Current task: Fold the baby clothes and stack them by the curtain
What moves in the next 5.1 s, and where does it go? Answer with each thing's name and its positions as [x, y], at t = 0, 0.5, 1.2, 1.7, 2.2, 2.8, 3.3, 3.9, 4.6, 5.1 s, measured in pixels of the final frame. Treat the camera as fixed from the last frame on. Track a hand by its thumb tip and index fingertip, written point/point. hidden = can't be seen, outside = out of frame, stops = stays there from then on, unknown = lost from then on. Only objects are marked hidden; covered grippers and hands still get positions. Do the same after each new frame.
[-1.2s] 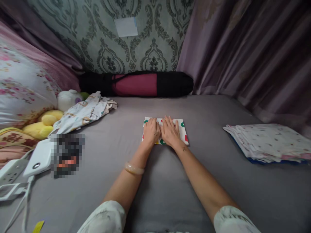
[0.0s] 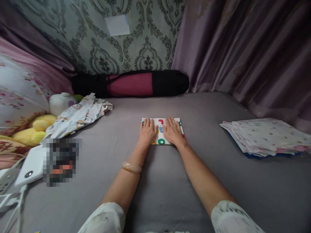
left hand: [157, 126]/[152, 120] [152, 125]/[147, 120] [144, 119]/[144, 117] [137, 117]/[142, 120] [136, 117]/[141, 119] [135, 117]/[141, 118] [152, 124]/[152, 118] [155, 126]/[152, 120] [153, 120]/[154, 120] [154, 122]/[153, 120]
right hand: [164, 126]/[167, 119] [171, 125]/[174, 119] [169, 126]/[171, 119] [158, 126]/[160, 119] [153, 126]/[155, 120] [141, 130]/[142, 120] [156, 125]/[158, 119] [166, 124]/[170, 118] [177, 119]/[176, 116] [182, 117]/[182, 115]

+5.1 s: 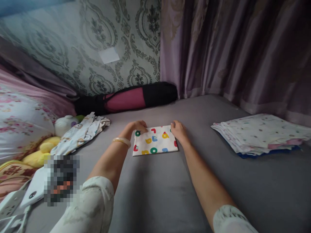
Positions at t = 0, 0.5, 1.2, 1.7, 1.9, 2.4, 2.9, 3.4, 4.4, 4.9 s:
white baby garment with colorful letters: [155, 140] [152, 136] [149, 117] [151, 136] stops
left hand: [147, 131]/[146, 130] [146, 128]/[145, 125] [135, 117]/[134, 115] [134, 151]/[142, 149] [136, 154]/[142, 152] [151, 137]/[148, 131] [147, 136]/[144, 131] [143, 135]/[142, 131] [143, 135]/[140, 130] [136, 131]/[137, 130]
right hand: [172, 123]/[173, 122] [166, 127]/[162, 117] [168, 116]/[161, 114] [170, 142]/[161, 143] [165, 141]/[162, 143] [152, 136]/[152, 129] [149, 134]/[149, 128] [146, 134]/[146, 128] [156, 132]/[159, 125] [157, 131]/[161, 125]

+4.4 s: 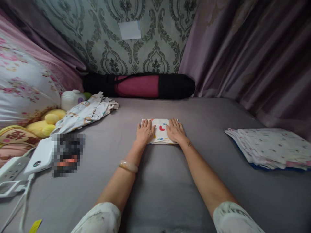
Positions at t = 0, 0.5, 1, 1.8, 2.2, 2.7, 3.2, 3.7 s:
left hand: [154, 126]/[150, 120] [147, 121]/[147, 119] [134, 116]/[140, 117] [133, 115]/[139, 117] [133, 115]/[139, 116] [144, 118]/[147, 117] [152, 127]/[154, 122] [154, 127]/[151, 121]
right hand: [168, 126]/[171, 119] [169, 124]/[172, 119] [164, 124]/[168, 119] [151, 125]/[154, 119] [145, 125]/[148, 119] [147, 125]/[148, 118] [156, 126]/[157, 120] [164, 127]/[167, 121]

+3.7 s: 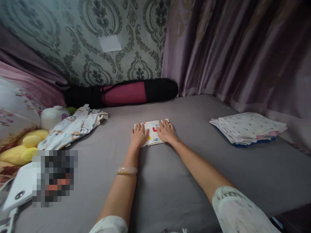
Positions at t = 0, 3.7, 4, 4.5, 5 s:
white baby garment with colorful letters: [154, 133] [248, 125] [249, 125] [252, 123] [252, 123]
left hand: [148, 130]/[144, 125] [245, 129]/[238, 129] [246, 133]/[236, 127] [192, 134]/[191, 133] [142, 135]/[141, 137]
right hand: [157, 127]/[159, 122] [257, 111]/[256, 111] [249, 114]/[247, 115] [232, 119]/[231, 114] [227, 118]/[225, 113]

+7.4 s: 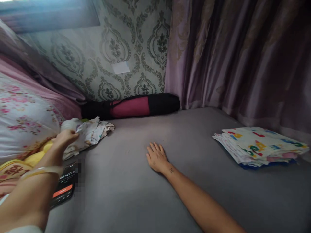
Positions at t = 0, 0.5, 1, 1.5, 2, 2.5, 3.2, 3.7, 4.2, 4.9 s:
white lion-print baby shirt: hidden [119, 124] [146, 128] [154, 130] [166, 147] [167, 143] [163, 146] [159, 143] [152, 146] [153, 134]
right hand: [147, 154]/[147, 148] [150, 147]/[148, 143] [149, 139]/[150, 139] [172, 125]/[170, 127] [181, 137]/[181, 133] [182, 125]/[182, 135] [177, 132]/[179, 135] [178, 128]/[179, 128] [180, 104]/[179, 103] [175, 100]/[177, 100]

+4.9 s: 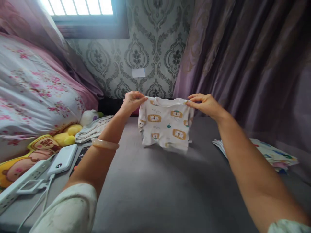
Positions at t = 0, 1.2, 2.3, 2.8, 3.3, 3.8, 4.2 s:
white lion-print baby shirt: [166, 125] [175, 142] [162, 146] stops
left hand: [149, 98]/[146, 99] [137, 93]/[136, 94] [147, 125]/[148, 125] [152, 126]/[151, 128] [152, 127]/[150, 127] [156, 128]/[154, 126] [174, 134]/[176, 133]
right hand: [186, 103]/[186, 103] [197, 99]/[197, 101] [172, 128]/[171, 128] [167, 127]/[166, 128] [168, 126]/[168, 127] [183, 128]/[182, 129] [191, 151]/[192, 146]

